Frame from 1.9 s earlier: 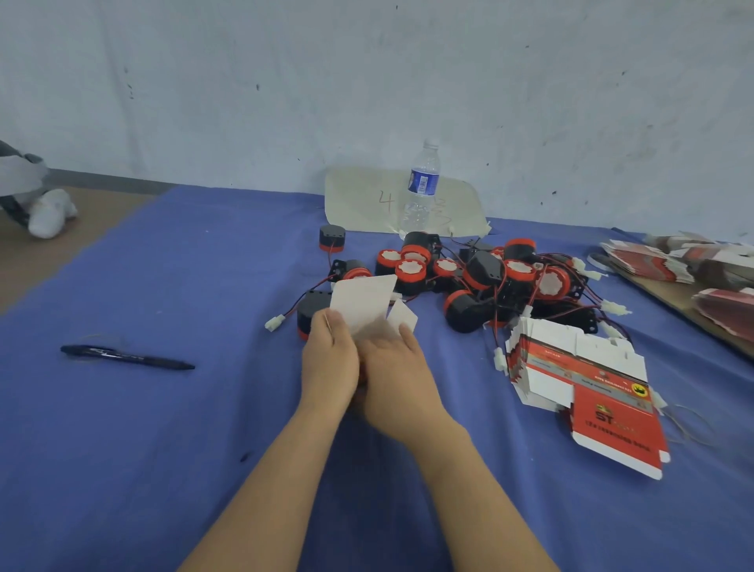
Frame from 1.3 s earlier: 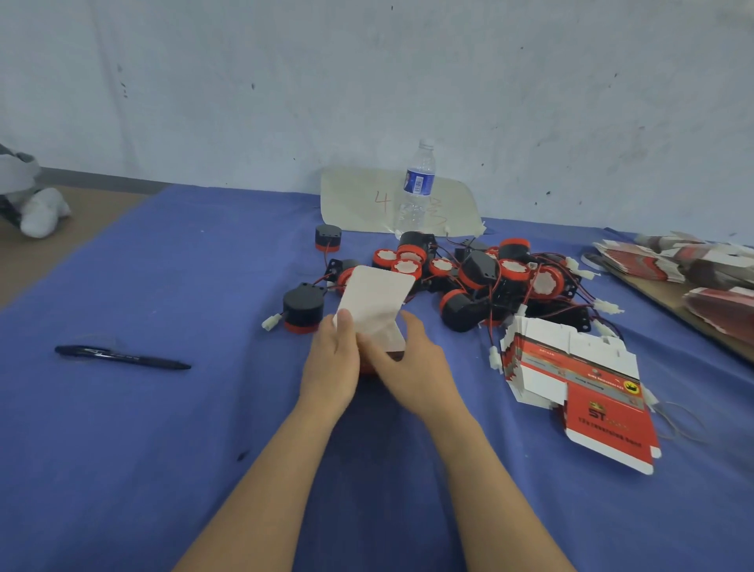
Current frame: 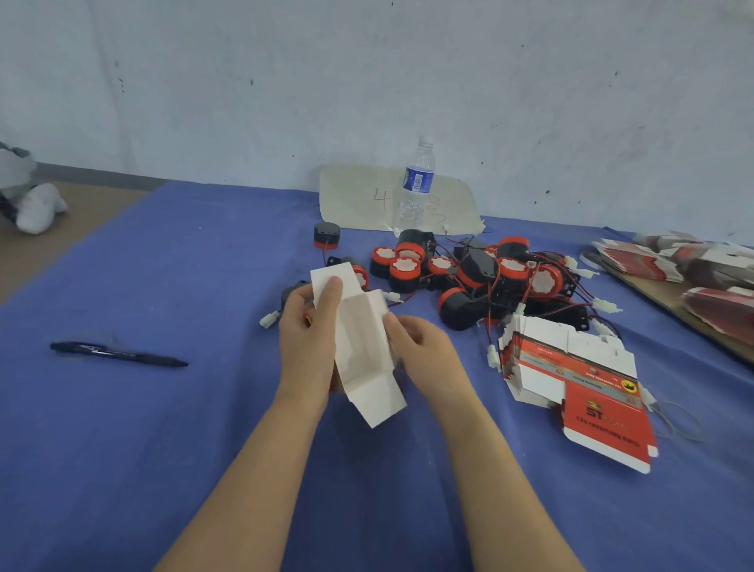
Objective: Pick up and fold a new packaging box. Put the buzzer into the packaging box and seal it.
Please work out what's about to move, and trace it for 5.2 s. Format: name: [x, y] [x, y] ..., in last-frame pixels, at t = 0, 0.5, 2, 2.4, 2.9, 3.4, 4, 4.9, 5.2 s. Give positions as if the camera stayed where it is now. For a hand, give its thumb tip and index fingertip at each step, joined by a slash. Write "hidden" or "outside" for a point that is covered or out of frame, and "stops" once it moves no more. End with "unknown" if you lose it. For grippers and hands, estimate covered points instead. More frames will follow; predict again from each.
red and white packaging box: [357, 344] [353, 345] [381, 340] [372, 339] [365, 329] [403, 333] [375, 325] [371, 332] [373, 333]
black and red wired buzzer: [458, 307] [458, 307] [458, 307] [458, 307] [458, 307] [458, 307] [448, 314] [393, 321] [384, 338]
left hand: [327, 276]/[329, 286] [324, 277]/[331, 284] [354, 273]/[357, 280] [337, 282]/[358, 291] [321, 272]/[340, 278] [385, 305]/[395, 307] [386, 337]/[357, 315] [390, 352]/[376, 349] [392, 352]/[374, 339]
right hand: [386, 314]/[380, 323] [394, 307]/[382, 342] [422, 302]/[414, 339] [378, 295]/[348, 300] [412, 309]/[403, 323] [436, 331]/[427, 332] [426, 316]/[468, 309] [373, 312]/[403, 302] [381, 315]/[384, 318]

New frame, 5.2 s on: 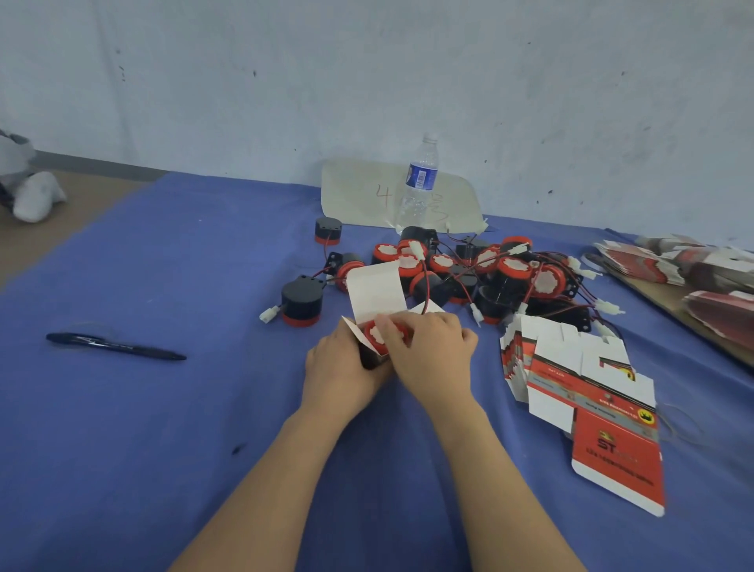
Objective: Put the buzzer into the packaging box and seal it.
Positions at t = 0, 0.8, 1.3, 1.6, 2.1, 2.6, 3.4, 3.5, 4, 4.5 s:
red and white packaging box: [375, 330] [395, 348] [394, 348] [392, 350] [392, 350] [390, 351] [388, 353] [389, 353] [389, 349] [389, 343]
left hand: [393, 350]/[375, 336] [384, 335]/[371, 325] [384, 333]/[374, 324] [384, 334]/[371, 326] [385, 335]/[367, 327] [386, 337]/[371, 330] [385, 337]/[370, 328] [387, 336]/[370, 327] [385, 334]/[360, 325] [382, 319]/[380, 327]
right hand: [383, 312]/[385, 315] [438, 287]/[442, 269] [396, 307]/[396, 330] [410, 307]/[413, 316] [433, 306]/[435, 311] [412, 331]/[420, 347] [404, 317]/[413, 311] [403, 315]/[407, 320] [397, 334]/[392, 349] [405, 325]/[389, 333]

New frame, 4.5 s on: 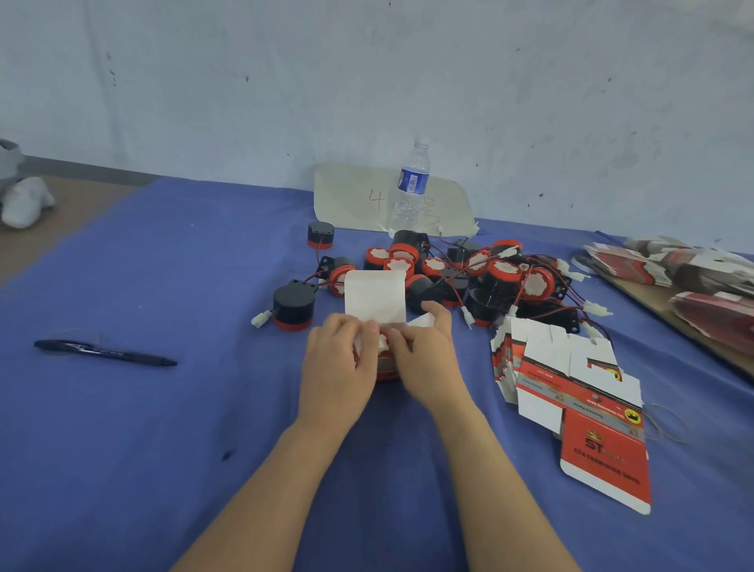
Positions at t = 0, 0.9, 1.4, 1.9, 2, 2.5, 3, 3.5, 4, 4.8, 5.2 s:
left hand: [373, 323]/[372, 331] [357, 331]/[349, 311] [357, 336]/[356, 310] [356, 332]/[352, 297] [356, 333]/[352, 297] [356, 336]/[352, 286] [345, 326]/[372, 315] [358, 341]/[383, 325] [369, 342]/[351, 314] [356, 341]/[375, 312] [356, 336]/[381, 320]
right hand: [396, 328]/[381, 337] [390, 323]/[392, 310] [396, 328]/[408, 323] [425, 302]/[414, 324] [415, 307]/[403, 326] [392, 333]/[406, 290] [385, 351]/[375, 324] [392, 329]/[372, 327] [395, 336]/[404, 315] [403, 332]/[397, 314] [376, 334]/[384, 318]

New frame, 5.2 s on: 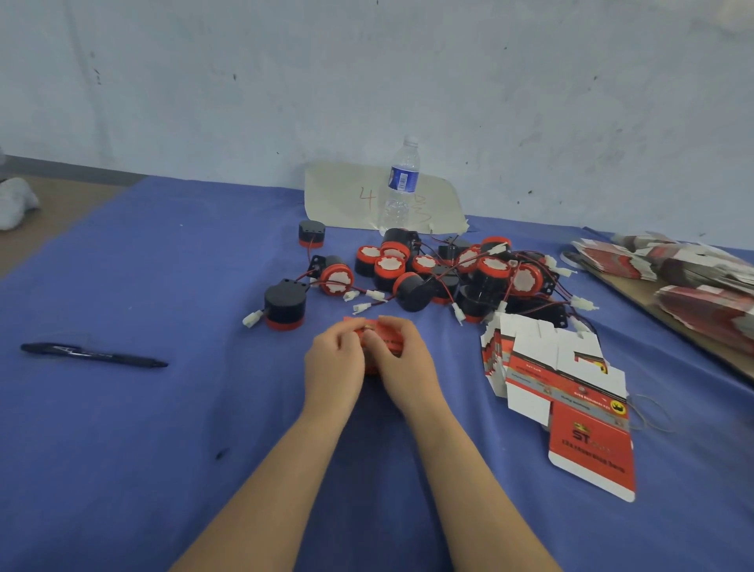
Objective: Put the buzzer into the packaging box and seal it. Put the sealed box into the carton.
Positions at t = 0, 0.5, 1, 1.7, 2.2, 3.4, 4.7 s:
red and white packaging box: [373, 344] [369, 342] [350, 337] [347, 338] [342, 335] hidden hidden
red and white packaging box: [570, 397] [570, 397] [570, 397] [570, 397] [570, 397] [570, 397] [390, 275]
left hand: [347, 334]/[372, 318] [353, 329]/[336, 302] [351, 303]/[335, 285] [320, 298]/[339, 288] [311, 298]/[333, 288] outside [396, 270]/[350, 259]
right hand: [367, 331]/[375, 316] [367, 331]/[387, 308] [365, 320]/[356, 295] [348, 325]/[345, 289] [334, 332]/[345, 295] outside [418, 297]/[432, 255]

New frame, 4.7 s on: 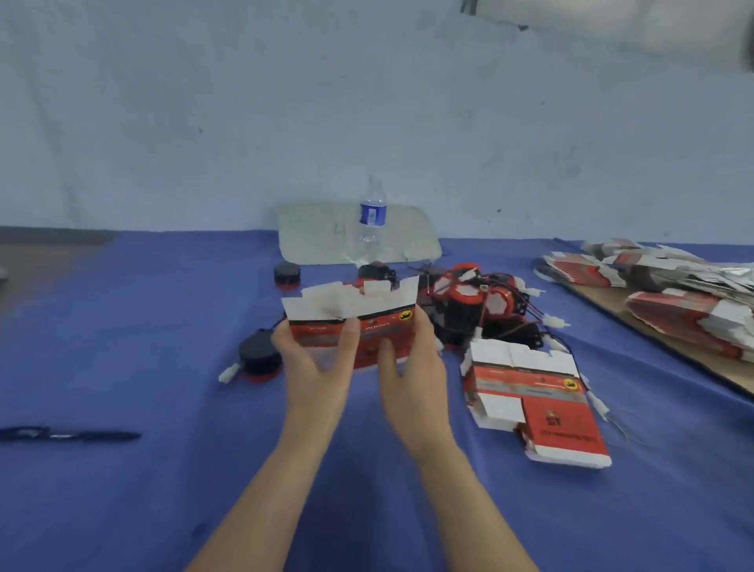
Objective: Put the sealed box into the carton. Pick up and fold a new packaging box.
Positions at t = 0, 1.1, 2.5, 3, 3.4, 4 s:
red and white packaging box: [353, 322] [336, 344] [320, 367] [326, 376] [331, 375] [333, 378]
left hand: [356, 319]/[314, 309] [342, 373]/[328, 327] [284, 365]/[288, 328] [292, 376]/[266, 326] [315, 362]/[333, 362] [309, 374]/[326, 350]
right hand: [384, 339]/[393, 297] [355, 349]/[334, 340] [355, 329]/[325, 318] [351, 341]/[326, 344] [356, 339]/[330, 346] [342, 364]/[332, 349]

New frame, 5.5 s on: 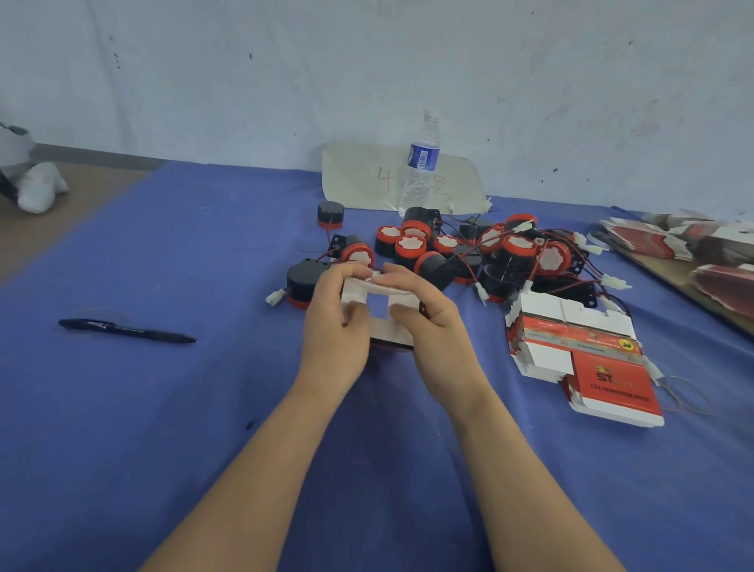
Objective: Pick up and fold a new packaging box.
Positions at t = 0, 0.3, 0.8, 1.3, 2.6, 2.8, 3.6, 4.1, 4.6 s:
red and white packaging box: [382, 314] [377, 316] [391, 320] [386, 307] [387, 322] [400, 301] [355, 316] [374, 317] [376, 315]
left hand: [354, 306]/[372, 269] [353, 298]/[371, 266] [353, 296]/[380, 270] [355, 275]/[366, 279] [337, 306]/[343, 295] [364, 270]/[341, 261] [330, 254]/[352, 278] [325, 258]/[367, 281] [330, 255]/[379, 274]
right hand: [395, 313]/[371, 283] [377, 303]/[362, 296] [387, 304]/[392, 288] [388, 298]/[396, 263] [413, 324]/[419, 276] [421, 316]/[432, 278] [357, 306]/[357, 289] [395, 290]/[386, 315] [419, 275]/[403, 319]

